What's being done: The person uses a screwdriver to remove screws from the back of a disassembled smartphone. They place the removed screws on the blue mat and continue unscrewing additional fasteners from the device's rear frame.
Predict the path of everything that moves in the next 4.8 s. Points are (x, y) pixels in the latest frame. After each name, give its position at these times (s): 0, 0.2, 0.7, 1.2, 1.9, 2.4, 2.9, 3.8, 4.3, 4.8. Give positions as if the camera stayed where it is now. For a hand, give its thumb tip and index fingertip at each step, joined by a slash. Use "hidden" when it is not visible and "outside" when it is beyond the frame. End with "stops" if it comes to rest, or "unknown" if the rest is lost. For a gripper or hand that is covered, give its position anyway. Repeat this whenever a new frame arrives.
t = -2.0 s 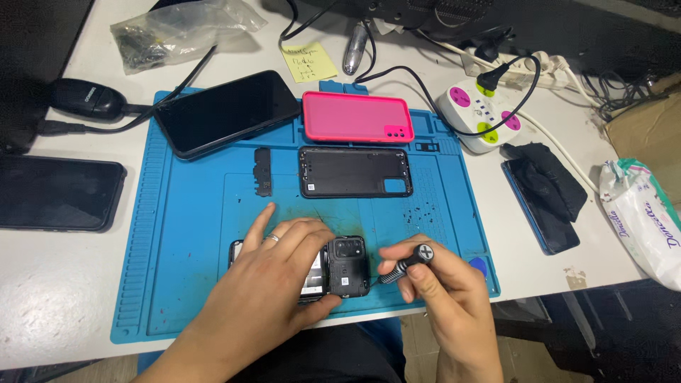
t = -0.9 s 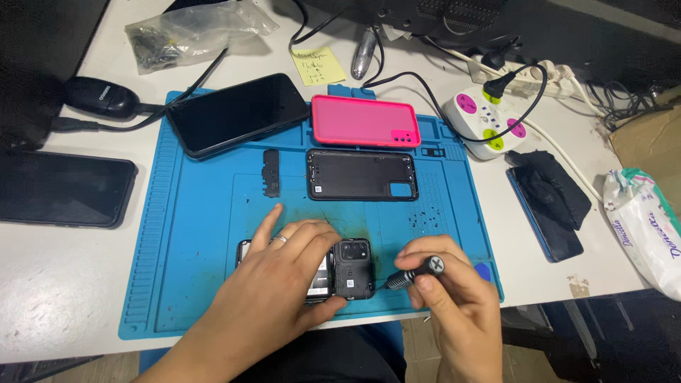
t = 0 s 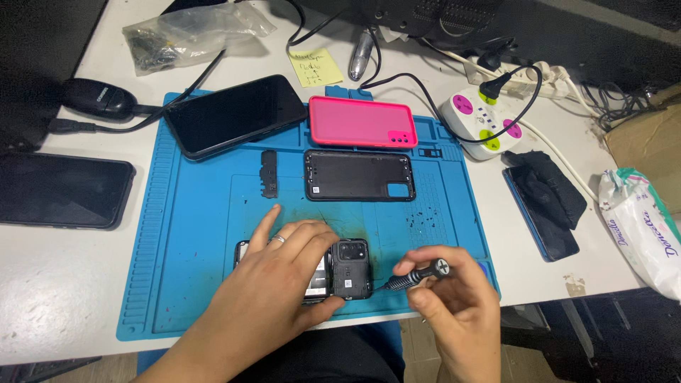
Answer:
black precision screwdriver: (415, 278) (418, 281) (420, 279) (428, 285) (430, 279) (431, 302) (390, 240) (425, 268) (428, 278) (427, 278)
right hand: (410, 287)/(411, 258) (418, 280)/(414, 276) (415, 282)/(411, 277) (402, 290)/(409, 276) (407, 283)/(412, 273) (401, 301)/(409, 292) (383, 249)/(374, 249) (406, 274)/(404, 266) (412, 282)/(410, 273) (413, 283)/(409, 272)

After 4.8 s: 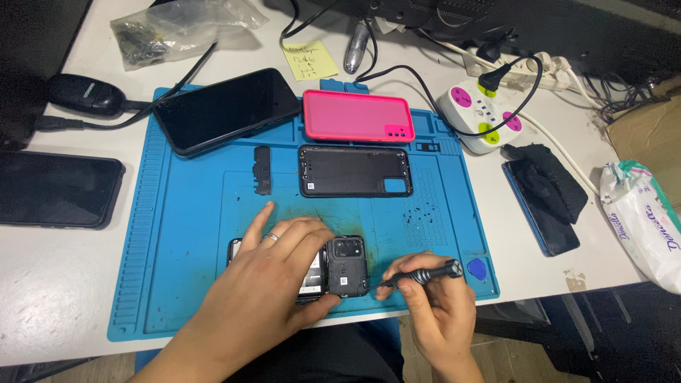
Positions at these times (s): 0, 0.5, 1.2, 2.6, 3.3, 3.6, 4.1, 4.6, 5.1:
black precision screwdriver: (422, 276) (423, 278) (405, 247) (396, 241) (407, 266) (403, 267) (405, 275) (407, 276) (415, 284)
right hand: (408, 281)/(404, 270) (407, 283)/(402, 274) (401, 248)/(391, 246) (392, 243)/(383, 244) (403, 273)/(379, 255) (392, 276)/(400, 258) (388, 278)/(404, 269) (408, 282)/(399, 246) (394, 290)/(393, 275)

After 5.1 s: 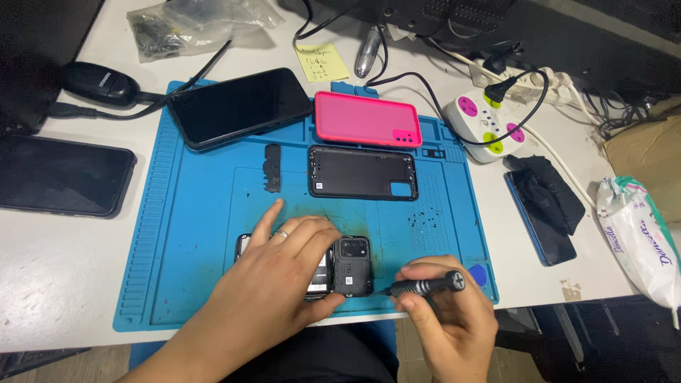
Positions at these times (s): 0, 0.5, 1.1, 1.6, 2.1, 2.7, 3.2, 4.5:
black precision screwdriver: (425, 286) (398, 281) (386, 284) (387, 285) (389, 282) (385, 282) (383, 281) (394, 286)
left hand: (341, 298)/(339, 241) (340, 301)/(339, 241) (340, 314)/(338, 241) (342, 310)/(339, 241) stops
right hand: (404, 291)/(403, 277) (380, 287)/(381, 273) (382, 291)/(363, 270) (383, 284)/(378, 281) (381, 287)/(379, 281) (395, 280)/(373, 283) (389, 285)/(392, 251) (383, 292)/(378, 277)

